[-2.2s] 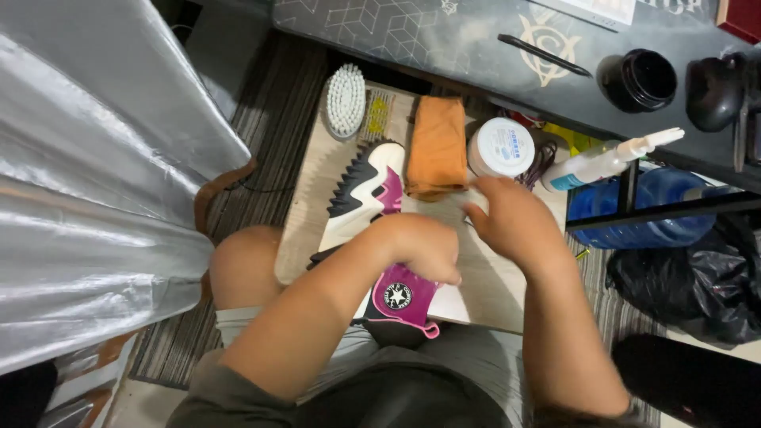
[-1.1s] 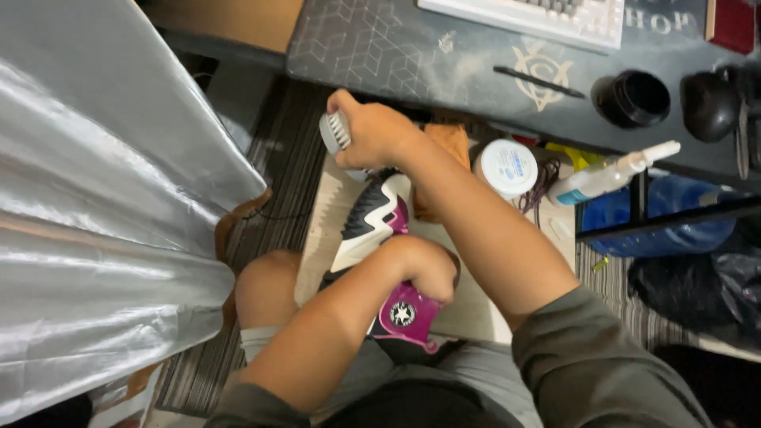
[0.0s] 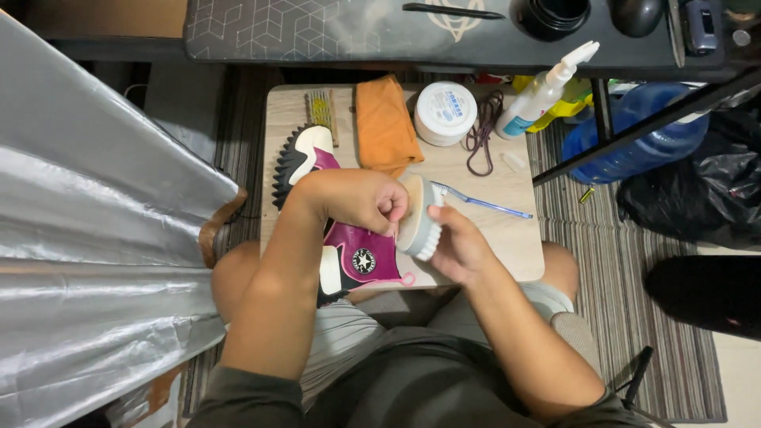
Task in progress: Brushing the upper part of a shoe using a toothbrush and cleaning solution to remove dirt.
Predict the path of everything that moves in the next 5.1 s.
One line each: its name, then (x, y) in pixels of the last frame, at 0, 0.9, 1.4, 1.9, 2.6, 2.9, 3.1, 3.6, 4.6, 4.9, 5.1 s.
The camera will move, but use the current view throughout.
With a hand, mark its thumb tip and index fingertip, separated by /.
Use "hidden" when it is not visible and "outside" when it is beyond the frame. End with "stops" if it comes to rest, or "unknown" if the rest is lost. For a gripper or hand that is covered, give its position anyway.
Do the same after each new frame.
magenta, white and black high-top sneaker: (334, 226) (337, 225) (337, 216) (337, 217) (336, 212) (332, 213) (329, 211) (328, 209) (338, 203) stops
oval scrub brush with white bristles: (420, 219) (399, 232) (390, 220) (389, 218) (391, 212) (395, 214) (395, 212) (396, 210) (403, 208) stops
blue toothbrush: (480, 203) (480, 203) (480, 203) (480, 203) (480, 203) (480, 203) (480, 203) (475, 201) (431, 240) (438, 214) (428, 249)
left hand: (387, 229)/(395, 222) (399, 203)/(406, 183) (359, 154)/(347, 122) (348, 142)/(339, 128) (384, 219)/(371, 180) (389, 226)/(387, 194) (388, 220)/(388, 191) (384, 202)/(388, 192) (403, 190)/(398, 180) stops
right hand: (421, 208)/(410, 196) (393, 247)/(390, 203) (397, 233)/(390, 195) (392, 237)/(387, 197) (399, 232)/(398, 180) (400, 236)/(401, 184) (411, 232)/(406, 193) (495, 212)/(494, 204) (433, 239)/(447, 239) (444, 213)/(457, 212) (430, 247)/(448, 244)

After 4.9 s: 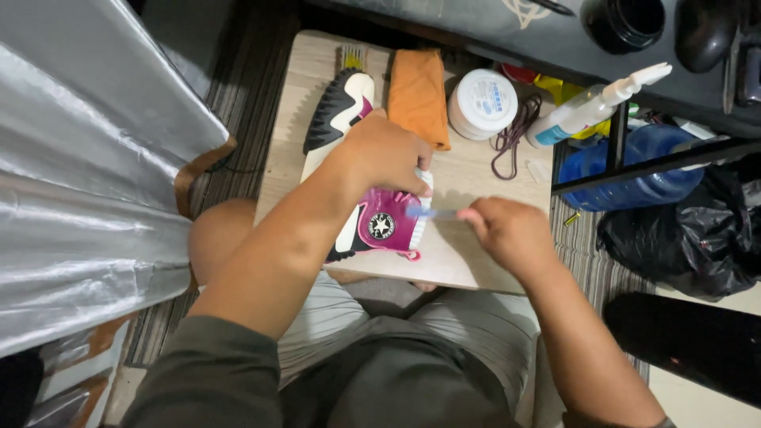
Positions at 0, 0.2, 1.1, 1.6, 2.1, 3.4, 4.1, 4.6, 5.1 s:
blue toothbrush: (457, 214) (438, 248) (458, 197) (467, 204) (437, 218) (437, 197) (432, 209) (440, 196) (457, 190)
left hand: (427, 194)/(423, 173) (428, 188)/(425, 173) (425, 180)/(422, 179) (422, 175)/(417, 180) stops
right hand: (462, 215)/(474, 216) (440, 247)/(458, 247) (465, 197)/(487, 209) (473, 197)/(490, 221) (439, 193)/(461, 211) (444, 171)/(465, 191) (439, 184)/(456, 202) (448, 172)/(467, 192) (471, 160)/(488, 184)

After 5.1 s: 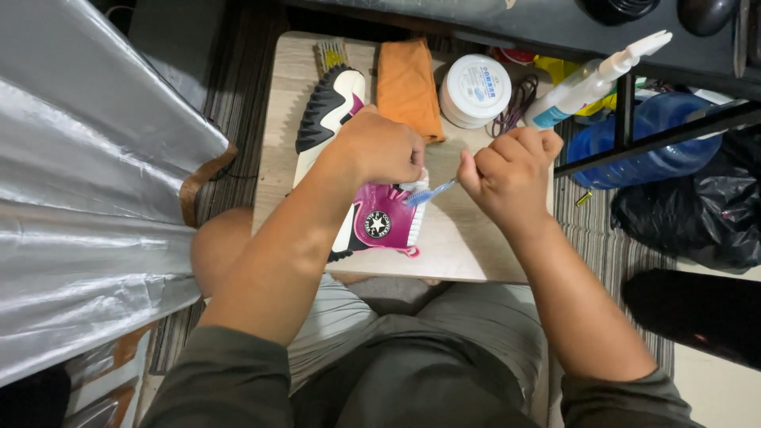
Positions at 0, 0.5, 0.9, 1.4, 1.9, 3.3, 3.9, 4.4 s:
magenta, white and black high-top sneaker: (345, 178) (345, 177) (344, 178) (345, 178) (345, 177) (366, 183) stops
oval scrub brush with white bristles: (419, 204) (419, 201) (418, 201) (420, 201) (419, 204) (437, 197) stops
blue toothbrush: (452, 183) (431, 218) (429, 221) (443, 195) (451, 188) (470, 189) (460, 190) (464, 191)
left hand: (417, 169)/(409, 175) (417, 167)/(408, 172) (420, 171)/(410, 174) (419, 171)/(413, 176) (421, 170)/(412, 174) (430, 164)/(426, 162) (436, 167)/(431, 161) (438, 173)/(432, 160)
right hand: (464, 150)/(485, 174) (429, 193)/(455, 207) (425, 192)/(450, 208) (451, 167)/(469, 186) (461, 164)/(475, 185) (484, 167)/(490, 189) (470, 173)/(478, 195) (473, 171)/(480, 194)

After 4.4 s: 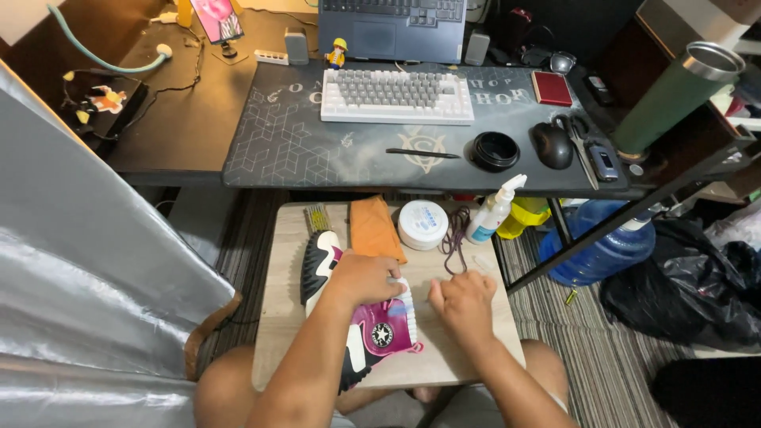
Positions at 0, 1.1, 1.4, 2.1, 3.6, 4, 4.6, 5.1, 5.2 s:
blue toothbrush: (429, 301) (438, 289) (431, 302) (416, 312) (432, 313) (435, 297) (428, 340) (435, 336) (442, 334)
right hand: (432, 283)/(443, 301) (444, 273)/(455, 289) (436, 285)/(448, 301) (419, 294)/(436, 309) (432, 299)/(448, 311) (439, 278)/(453, 293) (426, 317)/(443, 327) (436, 316)/(453, 331) (445, 314)/(459, 331)

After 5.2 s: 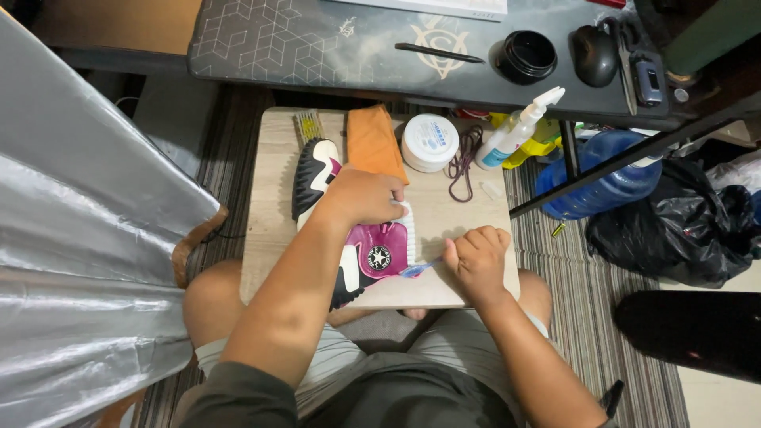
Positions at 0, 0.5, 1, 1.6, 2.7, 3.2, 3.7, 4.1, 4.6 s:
oval scrub brush with white bristles: (409, 232) (410, 232) (410, 231) (410, 231) (407, 224) (400, 211) stops
blue toothbrush: (441, 259) (431, 266) (418, 265) (441, 242) (437, 247) (430, 264) (410, 267) (409, 256) (417, 248)
left hand: (404, 210)/(401, 202) (404, 209)/(401, 202) (404, 209)/(402, 202) (404, 209)/(402, 201) (400, 204)/(398, 195) (393, 193)/(386, 187) stops
right hand: (447, 240)/(458, 257) (435, 249)/(448, 263) (422, 246)/(439, 261) (450, 226)/(461, 243) (441, 234)/(453, 251) (438, 277)/(430, 254) (413, 281)/(417, 270) (412, 268)/(415, 259) (417, 254)/(421, 247)

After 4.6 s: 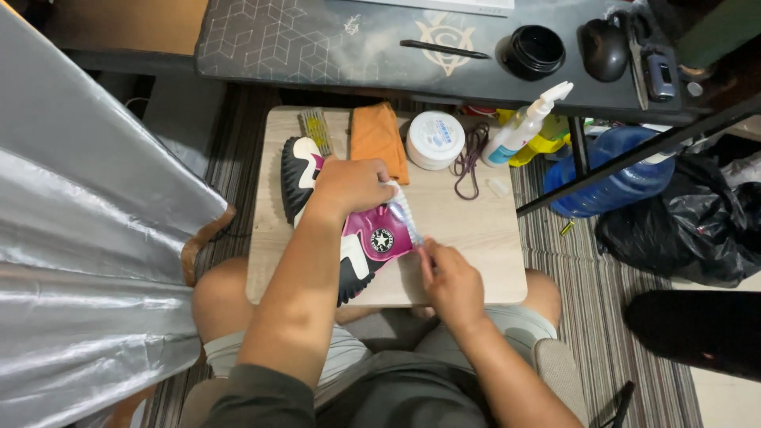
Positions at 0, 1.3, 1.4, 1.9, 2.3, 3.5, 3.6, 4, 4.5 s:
blue toothbrush: (421, 246) (427, 234) (414, 246) (429, 241) (433, 240) (433, 260) (422, 244) (427, 271) (426, 261)
right hand: (421, 252)/(425, 245) (427, 244)/(432, 239) (417, 258)/(421, 254) (429, 254)/(434, 248) (434, 247)/(436, 239) (434, 268)/(436, 261) (424, 253)/(428, 247) (433, 283)/(434, 271) (429, 272)/(434, 265)

